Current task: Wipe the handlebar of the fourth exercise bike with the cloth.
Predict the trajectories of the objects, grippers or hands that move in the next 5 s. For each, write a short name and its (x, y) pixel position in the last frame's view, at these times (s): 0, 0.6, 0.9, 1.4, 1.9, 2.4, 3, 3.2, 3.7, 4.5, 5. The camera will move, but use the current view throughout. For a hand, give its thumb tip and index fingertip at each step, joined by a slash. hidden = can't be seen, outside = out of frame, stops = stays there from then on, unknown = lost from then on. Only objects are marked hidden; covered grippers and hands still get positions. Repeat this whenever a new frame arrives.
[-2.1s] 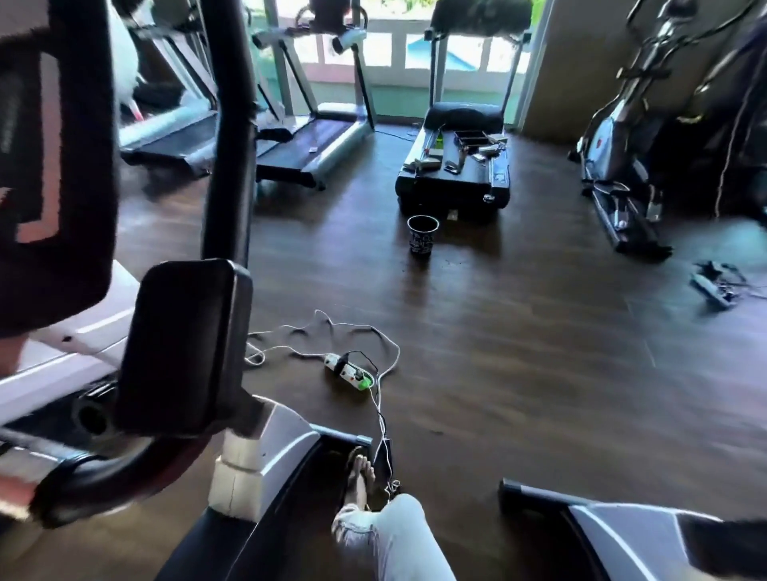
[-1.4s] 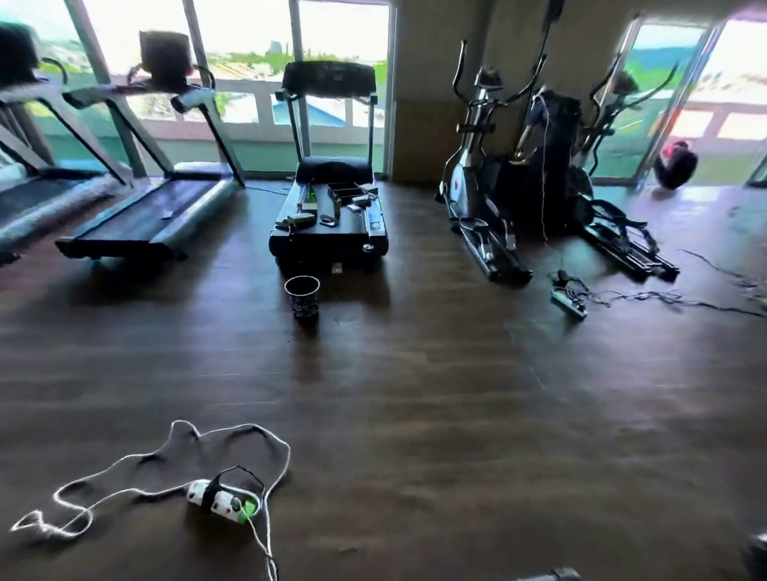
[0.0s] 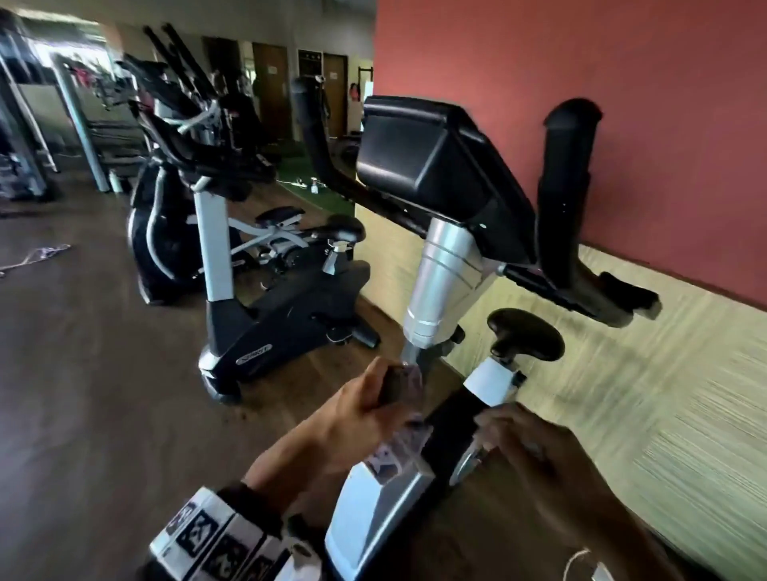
grey cloth: (399, 413) (608, 354) (674, 240) (589, 231) (576, 197) (584, 184) (571, 146) (574, 212) (579, 227) (566, 162) (555, 163)
left hand: (440, 398)/(435, 372) (632, 379)/(641, 312) (580, 199)/(605, 184) (648, 46)/(643, 95) (640, 31)/(644, 68) (645, 29)/(642, 77) (640, 31)/(642, 81) (632, 23)/(633, 67) (575, 21)/(554, 70) (499, 102)/(483, 119) (485, 98)/(476, 122)
right hand: (509, 414)/(486, 419) (589, 379)/(622, 304) (673, 229)/(692, 189) (586, 214)/(574, 205) (585, 194)/(573, 152) (619, 160)/(569, 136) (597, 155)/(573, 120) (597, 200)/(577, 158) (587, 224)/(602, 166) (562, 159)/(627, 101) (540, 138)/(632, 88)

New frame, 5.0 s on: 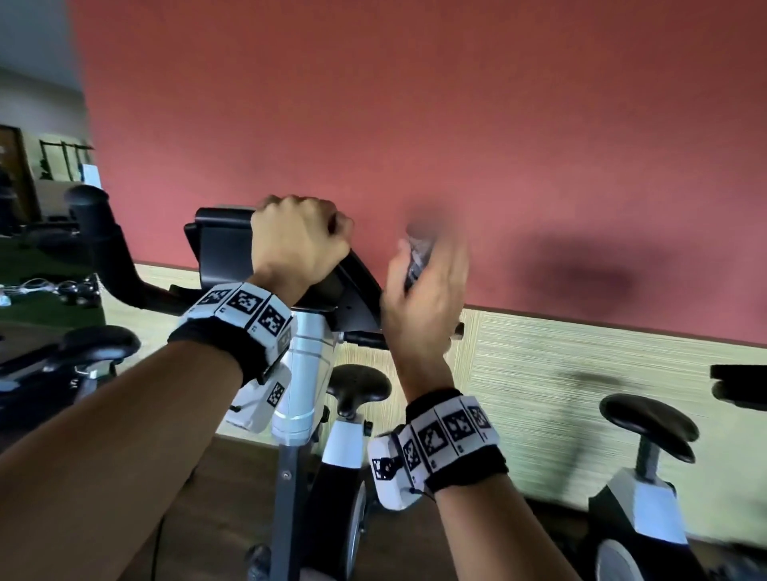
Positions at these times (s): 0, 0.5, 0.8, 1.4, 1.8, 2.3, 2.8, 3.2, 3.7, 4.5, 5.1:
grey cloth: (418, 258) (413, 252) (414, 301) (413, 261) (433, 361) (410, 295) (411, 267) (431, 342) (432, 326) (436, 335) (429, 342)
left hand: (336, 209)/(327, 227) (331, 209)/(323, 229) (333, 208)/(325, 226) (333, 207)/(324, 223) (334, 206)/(326, 225) (334, 210)/(325, 230) (333, 208)/(323, 231) (336, 210)/(326, 231) (331, 209)/(320, 230) (345, 244)/(334, 232) (334, 372)/(311, 354)
right hand: (406, 242)/(449, 208) (405, 236)/(457, 207) (404, 279)/(453, 253) (409, 259)/(456, 229) (428, 377)/(468, 330) (410, 290)/(454, 258) (402, 265)/(453, 235) (422, 342)/(476, 300) (407, 319)/(422, 287) (419, 324)/(430, 309) (419, 351)/(429, 327)

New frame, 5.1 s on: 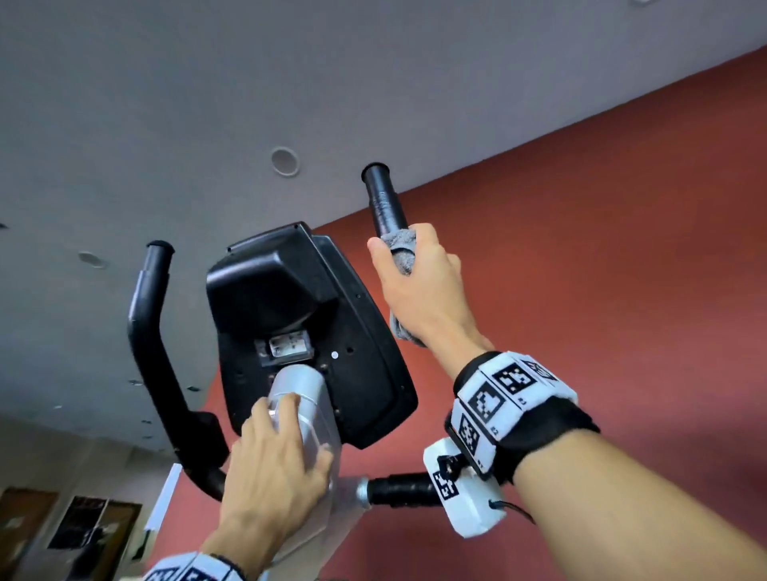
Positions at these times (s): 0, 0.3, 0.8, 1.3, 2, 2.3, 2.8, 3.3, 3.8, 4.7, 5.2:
grey cloth: (401, 258) (398, 260) (401, 290) (421, 326) (388, 272) (410, 307) (426, 330) (440, 346) (434, 354) stops
left hand: (326, 455)/(297, 424) (333, 426)/(290, 381) (326, 438)/(288, 379) (328, 439)/(285, 381) (328, 440)/(285, 382) (328, 442)/(284, 383) (328, 444)/(283, 384) (330, 445)/(286, 385) (329, 446)/(286, 387) stops
right hand: (378, 236)/(397, 245) (386, 262)/(406, 229) (398, 289)/(428, 245) (414, 320)/(451, 277) (387, 273)/(413, 223) (405, 308)/(439, 257) (412, 327)/(460, 277) (424, 347)/(476, 297) (444, 345)/(464, 303) (458, 339)/(464, 307) (445, 337)/(462, 302)

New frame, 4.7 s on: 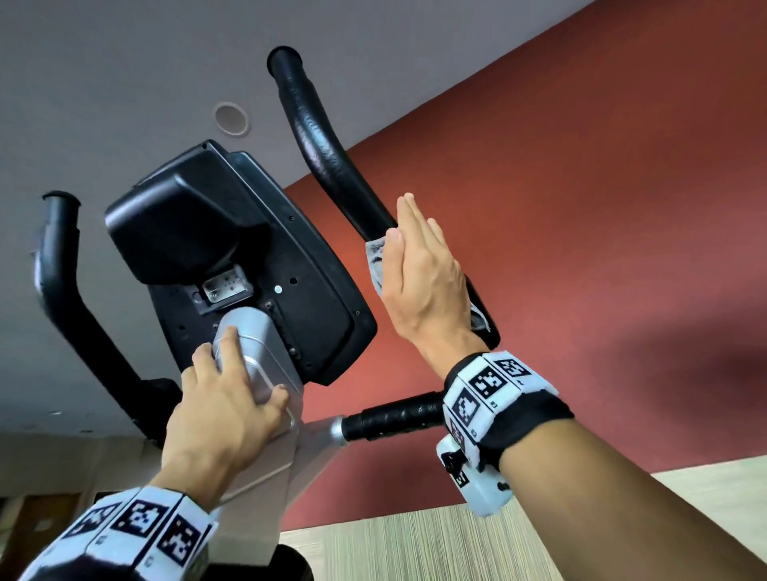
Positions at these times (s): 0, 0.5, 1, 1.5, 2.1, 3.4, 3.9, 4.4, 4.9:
grey cloth: (378, 264) (375, 263) (441, 326) (438, 321) (445, 338) (441, 419) (478, 458) (445, 411) (441, 412)
right hand: (405, 238)/(412, 207) (389, 238)/(407, 199) (463, 278)/(462, 232) (460, 271)/(466, 228) (431, 325)/(472, 279) (449, 384)/(504, 370) (446, 441)/(463, 423) (401, 406)/(407, 366) (398, 415)/(399, 385)

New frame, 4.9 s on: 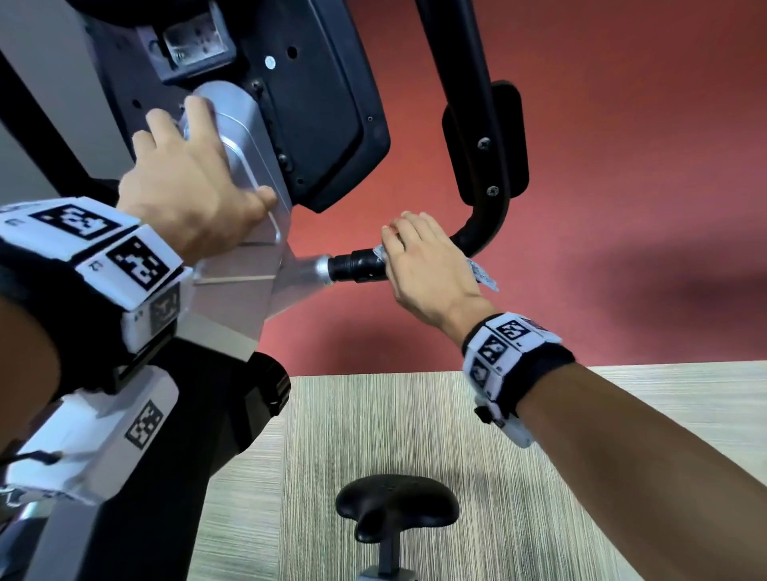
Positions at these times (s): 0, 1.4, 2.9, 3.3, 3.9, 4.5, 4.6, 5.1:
grey cloth: (437, 264) (426, 275) (401, 276) (400, 276) (438, 277) (453, 276) stops
right hand: (392, 259)/(397, 231) (375, 265)/(380, 226) (339, 270)/(325, 234) (335, 273)/(321, 237) (379, 265)/(376, 225) (393, 240)/(410, 207) (393, 244)/(409, 208) (380, 253)/(390, 213)

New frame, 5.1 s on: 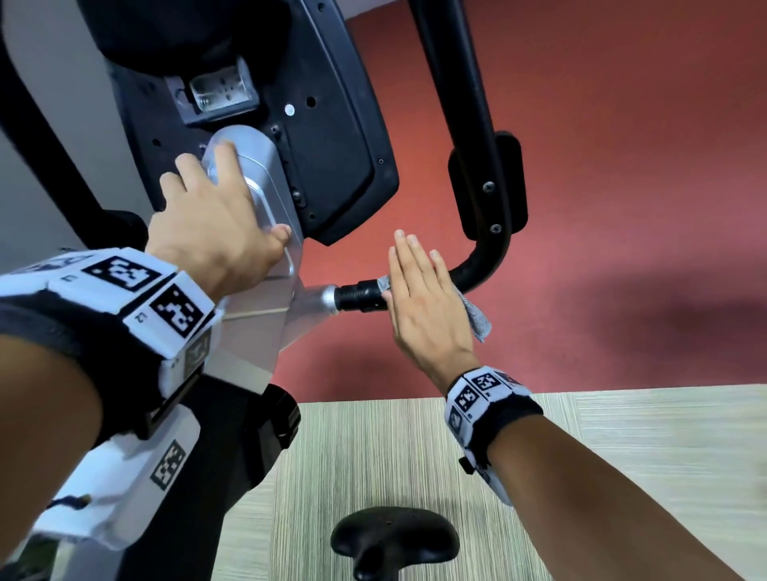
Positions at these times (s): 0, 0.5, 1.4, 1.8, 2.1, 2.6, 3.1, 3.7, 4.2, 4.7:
grey cloth: (455, 307) (415, 302) hidden hidden hidden outside outside outside (446, 68) (501, 138)
right hand: (387, 284)/(396, 246) (350, 279)/(359, 248) unknown

